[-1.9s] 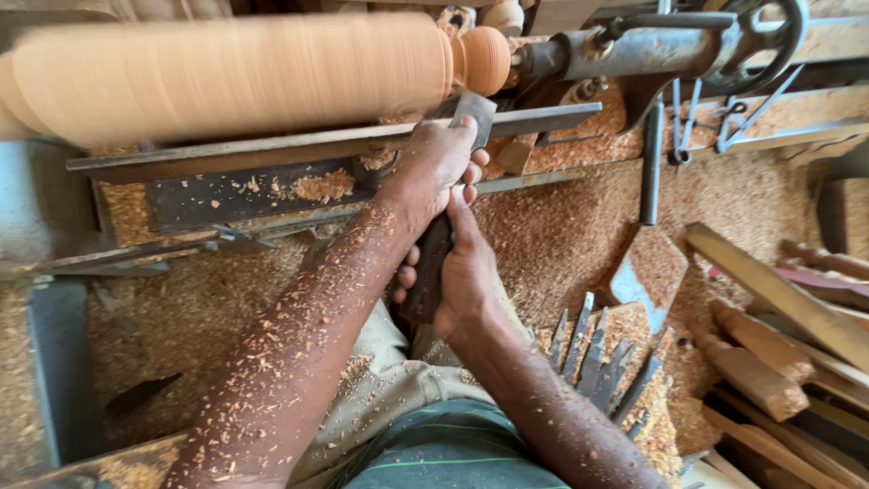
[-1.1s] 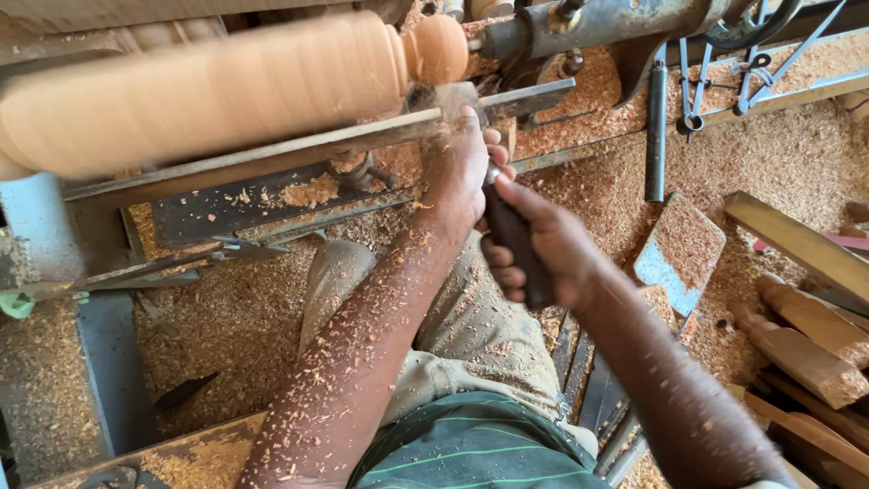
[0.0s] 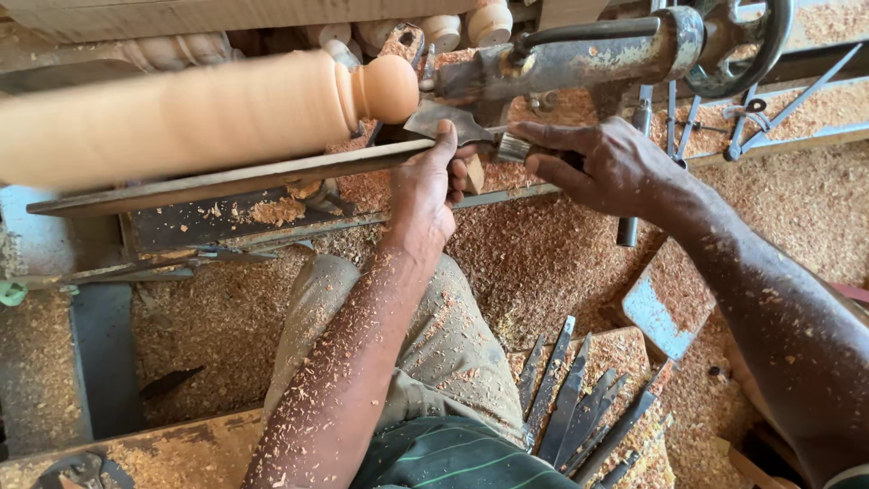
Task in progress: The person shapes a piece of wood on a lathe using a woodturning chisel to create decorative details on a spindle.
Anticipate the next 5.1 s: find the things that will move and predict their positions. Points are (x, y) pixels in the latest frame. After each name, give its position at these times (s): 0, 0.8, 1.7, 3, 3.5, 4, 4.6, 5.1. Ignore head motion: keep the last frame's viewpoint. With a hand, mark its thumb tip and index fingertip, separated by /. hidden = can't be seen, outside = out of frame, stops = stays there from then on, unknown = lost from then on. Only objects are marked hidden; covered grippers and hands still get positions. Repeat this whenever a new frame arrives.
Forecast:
wide chisel with dark wooden handle: (513, 147) (499, 173) (505, 178) (471, 196) (410, 214) (361, 214) (371, 223) (436, 222)
left hand: (449, 124)/(465, 153) (444, 134)/(443, 154) (452, 140)/(450, 160) (443, 138)/(436, 151) (416, 145)/(435, 174) (398, 140)/(407, 159) (407, 142)/(413, 168) (436, 141)/(452, 169)
right hand: (535, 164)/(523, 130) (510, 194)/(512, 159) (521, 212)/(513, 168) (459, 234)/(477, 185) (420, 232)/(380, 264) (364, 218)/(319, 239) (378, 220)/(332, 257) (443, 223)/(413, 258)

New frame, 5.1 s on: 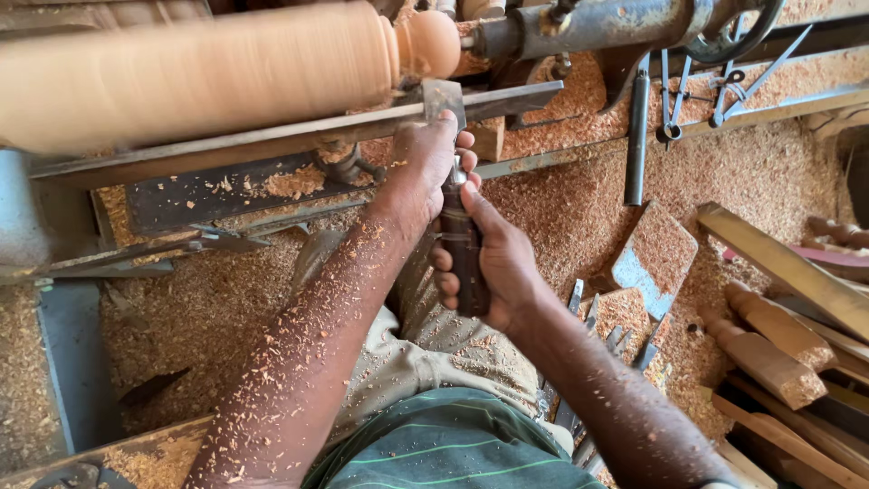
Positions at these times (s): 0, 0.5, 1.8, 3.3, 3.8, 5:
wide chisel with dark wooden handle: (455, 190) (513, 168) (546, 88) (541, 70) (540, 69) (533, 118)
left hand: (446, 112)/(463, 140) (484, 112)/(502, 130) (481, 79)/(513, 101) (476, 76)/(505, 101) (480, 75)/(503, 100) (481, 98)/(490, 122)
right hand: (470, 185)/(440, 224) (547, 173)/(521, 214) (576, 105)/(551, 67) (585, 92)/(560, 50) (578, 86)/(566, 51) (564, 140)/(552, 108)

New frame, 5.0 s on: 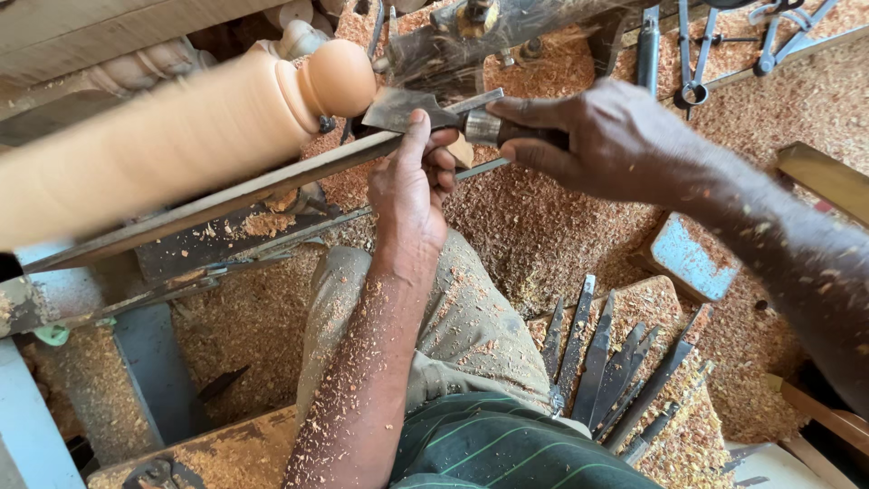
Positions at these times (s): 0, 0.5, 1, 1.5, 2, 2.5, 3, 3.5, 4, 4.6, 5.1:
wide chisel with dark wooden handle: (483, 128) (456, 174) (370, 226) (332, 234) (348, 241) (429, 233) (426, 185) (430, 136) (426, 125) (426, 176) (601, 298)
left hand: (421, 116)/(442, 136) (408, 138)/(423, 161) (382, 136)/(409, 164) (376, 130)/(394, 165) (388, 127)/(410, 159) (427, 147)/(434, 136) (370, 135)/(383, 146) (369, 124)/(381, 130) (371, 122)/(389, 126) (377, 124)/(389, 132) (446, 184)/(430, 186)
right hand: (514, 155)/(507, 110) (479, 206)/(491, 157) (382, 239)/(365, 272) (344, 229)/(319, 265) (362, 231)/(340, 273) (452, 240)/(443, 277) (458, 208)/(445, 151) (481, 146)/(459, 106) (476, 135)/(442, 100) (452, 200)/(445, 140) (587, 328)/(597, 304)

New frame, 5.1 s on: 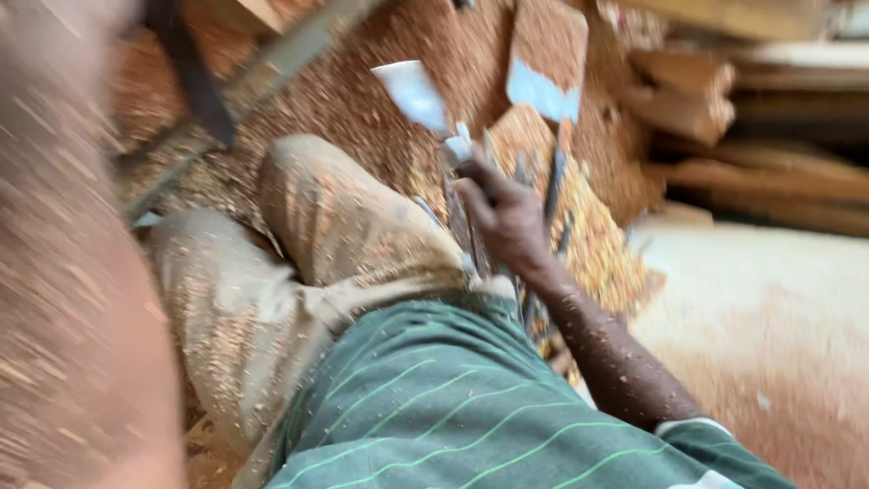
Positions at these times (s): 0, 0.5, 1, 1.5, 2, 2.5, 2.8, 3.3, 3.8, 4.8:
wide chisel with dark wooden handle: (459, 149) (553, 223) (539, 231) (526, 239) (513, 247) stops
long flat steel chisel: hidden (532, 268) (463, 204) (306, 120) (252, 127) (243, 121) (241, 106) (251, 110) (252, 110) (326, 96)
left hand: (254, 101)/(238, 111) (324, 114)/(308, 113) (382, 176)/(374, 168) (233, 45)/(253, 54) (54, 21)/(123, 18) (60, 17)/(129, 24) (60, 15)/(123, 20) (67, 15)/(118, 22) (75, 15)/(132, 21) (102, 5)/(115, 2)
right hand: (462, 188)/(463, 163) (541, 247)/(555, 227) (440, 133)/(452, 147) (388, 214)/(371, 121) (327, 203)/(322, 137) (328, 202)/(331, 136) (344, 176)/(337, 113) (346, 182)/(348, 116) (353, 188)/(344, 118) (384, 170)/(332, 97)

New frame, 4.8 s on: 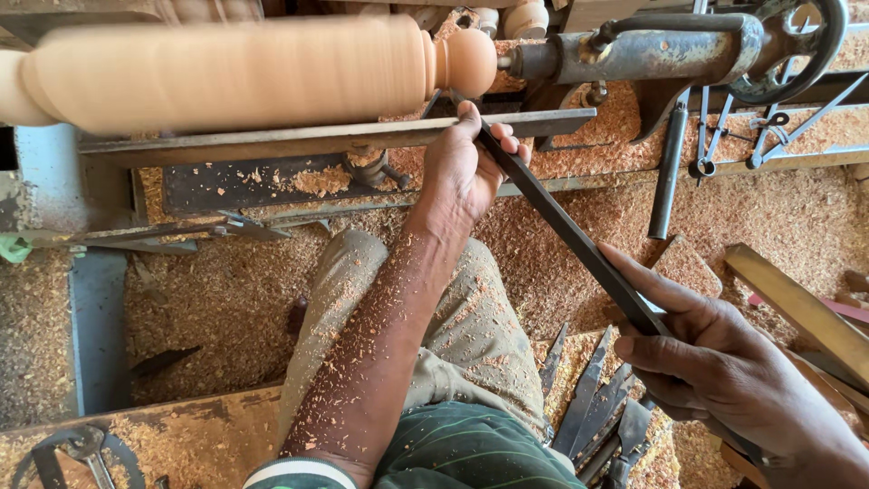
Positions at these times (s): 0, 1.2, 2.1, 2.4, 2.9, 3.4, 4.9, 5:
long flat steel chisel: (597, 265) (374, 238) (366, 220) (376, 238) (408, 248) (448, 200) (452, 337) (457, 342)
left hand: (465, 105)/(476, 110) (453, 101)/(454, 147) (447, 89)/(441, 145) (452, 91)/(450, 142) (456, 83)/(463, 133) (431, 63)/(459, 114) (388, 264)/(397, 268) (380, 259)/(391, 263)
right hand: (630, 352)/(604, 270) (375, 218)/(352, 236) (350, 202)/(330, 214) (370, 212)/(352, 238) (400, 218)/(386, 243) (444, 237)/(440, 275) (474, 377)/(481, 352) (487, 377)/(489, 355)

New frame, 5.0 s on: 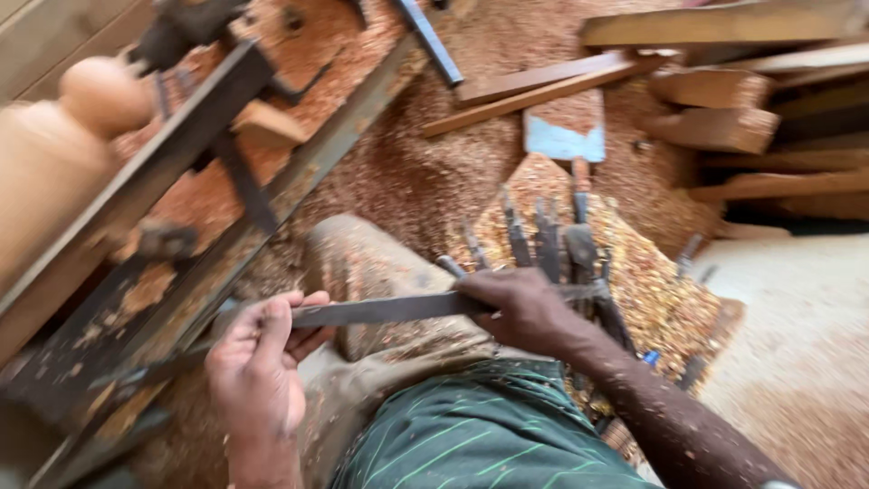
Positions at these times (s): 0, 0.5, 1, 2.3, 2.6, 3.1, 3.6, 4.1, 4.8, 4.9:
long flat steel chisel: (407, 308) (411, 283) (362, 260) (297, 108) (322, 147) (320, 149) (324, 193) (305, 241) (254, 295) (243, 307)
left hand: (274, 302)/(292, 295) (334, 279)/(346, 285) (260, 216)/(276, 220) (143, 138)/(202, 160) (144, 145)/(205, 159) (153, 147)/(199, 153) (154, 149)/(197, 165) (152, 144)/(185, 161) (132, 143)/(145, 151) (137, 145)/(146, 149)
right hand: (462, 312)/(450, 294) (451, 303)/(448, 264) (434, 313)/(418, 243) (364, 111)/(349, 91) (385, 161)/(357, 163) (354, 159)/(323, 136) (355, 220)/(332, 181) (299, 292)/(287, 228) (215, 370)/(219, 287) (188, 390)/(199, 298)

